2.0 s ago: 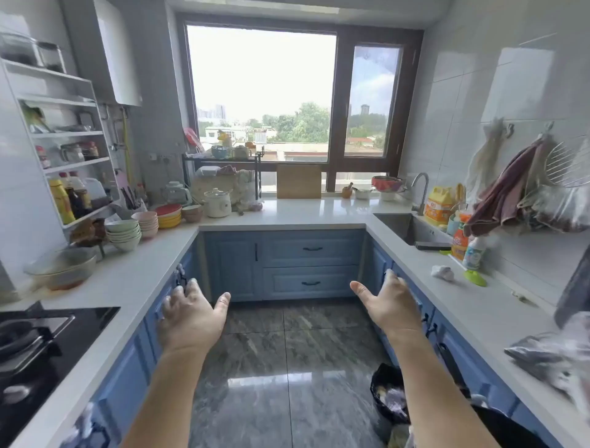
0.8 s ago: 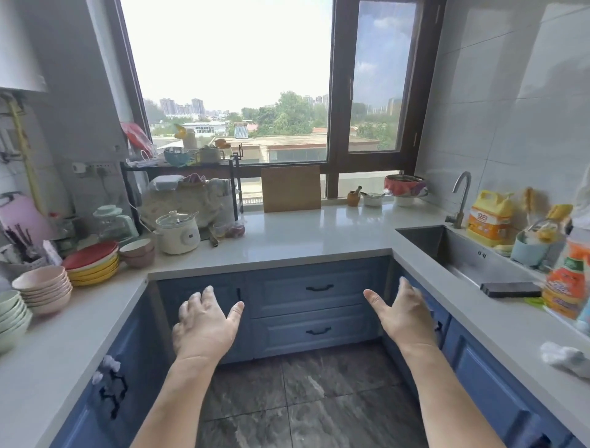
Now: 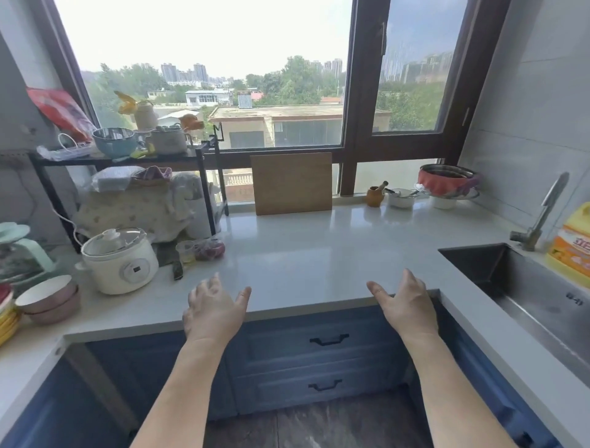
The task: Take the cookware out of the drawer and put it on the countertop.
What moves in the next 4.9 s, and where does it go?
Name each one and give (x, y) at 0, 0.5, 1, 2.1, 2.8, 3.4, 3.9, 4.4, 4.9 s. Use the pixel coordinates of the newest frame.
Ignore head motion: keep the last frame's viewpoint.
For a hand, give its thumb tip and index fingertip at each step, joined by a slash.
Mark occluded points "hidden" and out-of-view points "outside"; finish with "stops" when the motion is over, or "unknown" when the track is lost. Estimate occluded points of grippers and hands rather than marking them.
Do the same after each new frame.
blue drawer with wire rack: (328, 340) (328, 340) (328, 340) (330, 344) (337, 361) (340, 385) (344, 405) (339, 422) (339, 422)
stainless steel pot: hidden hidden hidden hidden (373, 354) (373, 354) (373, 354) (373, 354) (379, 366)
left hand: (244, 284)/(211, 270) (262, 229)/(241, 220) (287, 251)/(268, 245) (302, 350)/(289, 345) (287, 348)/(272, 350) (292, 376)/(272, 382) (295, 398)/(272, 396) (331, 390)/(307, 359) (361, 395)/(336, 354)
right hand: (368, 282)/(400, 278) (352, 240)/(378, 239) (364, 260)/(383, 261) (317, 350)/(323, 338) (346, 361)/(351, 358) (388, 358)/(416, 352) (399, 376)/(427, 369) (427, 373)/(428, 336) (424, 360)/(399, 325)

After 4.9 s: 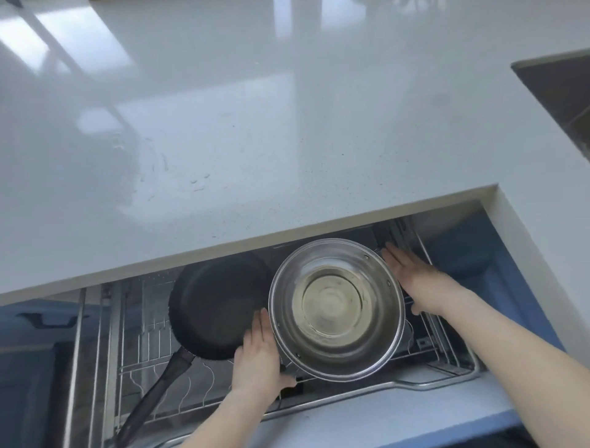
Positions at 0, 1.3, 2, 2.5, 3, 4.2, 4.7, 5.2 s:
stainless steel pot: (336, 309) (310, 361) (373, 295) (397, 115) (387, 97) (383, 87) stops
left hand: (297, 373)/(259, 305) (210, 442)/(220, 307) (235, 365)/(263, 200) (300, 147)/(313, 69) (304, 121)/(313, 55) (201, 362)/(164, 317) (210, 365)/(175, 308) (204, 355)/(174, 295)
right hand: (415, 307)/(383, 244) (431, 393)/(370, 275) (583, 379)/(527, 179) (525, 144)/(496, 28) (508, 102)/(465, 27) (277, 319)/(275, 253) (275, 318)/(263, 254) (273, 317)/(250, 254)

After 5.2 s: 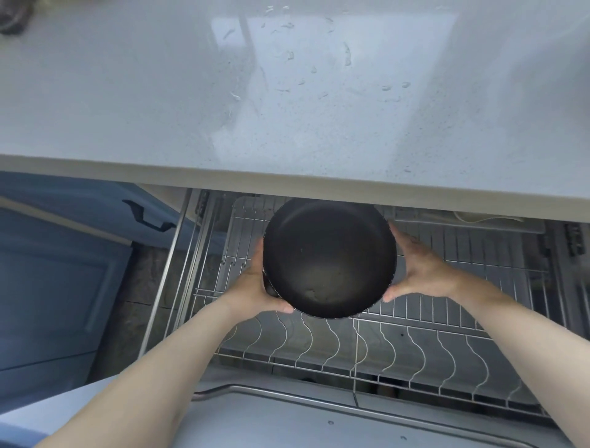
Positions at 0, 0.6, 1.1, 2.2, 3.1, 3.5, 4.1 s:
blue drawer with wire rack: (369, 337) (369, 337) (369, 337) (369, 337) (357, 307) (369, 292) (370, 267)
black frying pan: (329, 257) (366, 297) (376, 425) (322, 40) (315, 32) stops
left hand: (290, 312)/(275, 235) (283, 355)/(288, 244) outside/(160, 243) (216, 106)/outside (154, 430)/(216, 368) (199, 406)/(150, 290) (234, 267)/(134, 260)
right hand: (382, 301)/(380, 216) (447, 380)/(434, 257) outside (400, 105)/outside outside outside (552, 317)/outside

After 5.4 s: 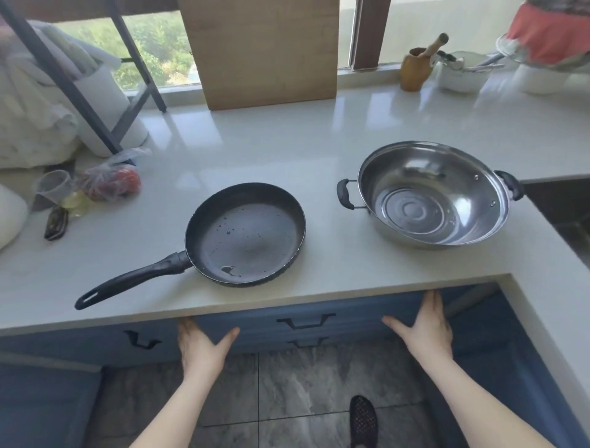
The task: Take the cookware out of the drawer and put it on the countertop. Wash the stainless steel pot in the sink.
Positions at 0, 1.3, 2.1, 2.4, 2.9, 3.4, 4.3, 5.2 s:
stainless steel pot: (432, 195) (432, 195) (535, 174) outside outside outside stops
left hand: (237, 330)/(183, 319) (394, 216)/(357, 162) (465, 171)/(492, 118) (568, 185)/outside (578, 251)/outside (537, 255)/(581, 231) outside outside
right hand: (381, 317)/(430, 289) (503, 222)/(501, 158) outside outside outside outside outside outside

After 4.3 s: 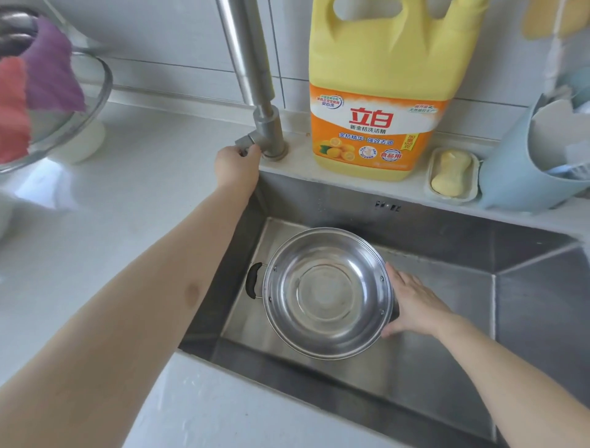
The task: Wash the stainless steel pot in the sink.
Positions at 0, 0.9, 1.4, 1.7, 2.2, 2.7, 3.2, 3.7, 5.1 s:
stainless steel pot: (327, 293) (327, 293) (328, 296) (330, 301) (307, 269) (354, 257) (313, 237) (404, 216) (306, 277)
left hand: (252, 150)/(245, 163) (277, 255)/(274, 229) (266, 318)/(276, 256) (263, 321)/(278, 255) (217, 287)/(248, 182) (246, 313)/(251, 201) (219, 289)/(201, 155) (275, 258)/(226, 195) (177, 274)/(210, 184)
right hand: (376, 338)/(384, 258) (376, 337)/(387, 258) (378, 342)/(388, 260) (389, 343)/(392, 259) (375, 345)/(397, 236) (489, 293)/(437, 139) (401, 318)/(437, 175) (515, 290)/outside (429, 325)/(385, 221)

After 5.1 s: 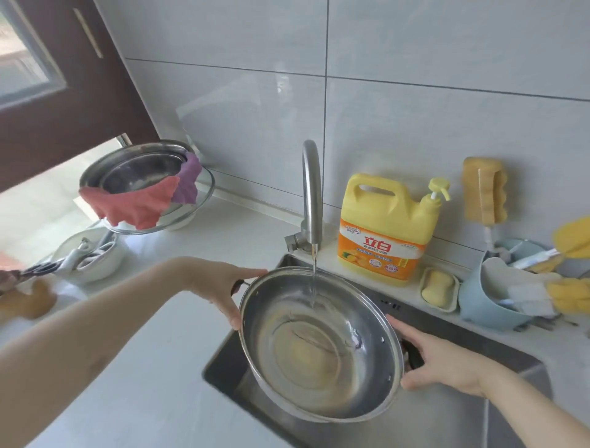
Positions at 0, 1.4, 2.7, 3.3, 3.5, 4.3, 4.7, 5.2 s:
stainless steel pot: (321, 344) (315, 323) (520, 193) (410, 327) (383, 346) (314, 295) (360, 321) (318, 334)
left hand: (244, 323)/(269, 269) (242, 314)/(278, 243) (313, 230)/(265, 193) (327, 352)/(326, 259) (302, 354)/(316, 273) (241, 300)/(262, 221) (275, 339)/(298, 265) (246, 311)/(287, 244)
right hand: (400, 395)/(378, 315) (385, 394)/(387, 296) outside (507, 397)/(509, 279) (479, 396)/(456, 290) (376, 358)/(394, 270) (457, 342)/(421, 247) (389, 402)/(392, 309)

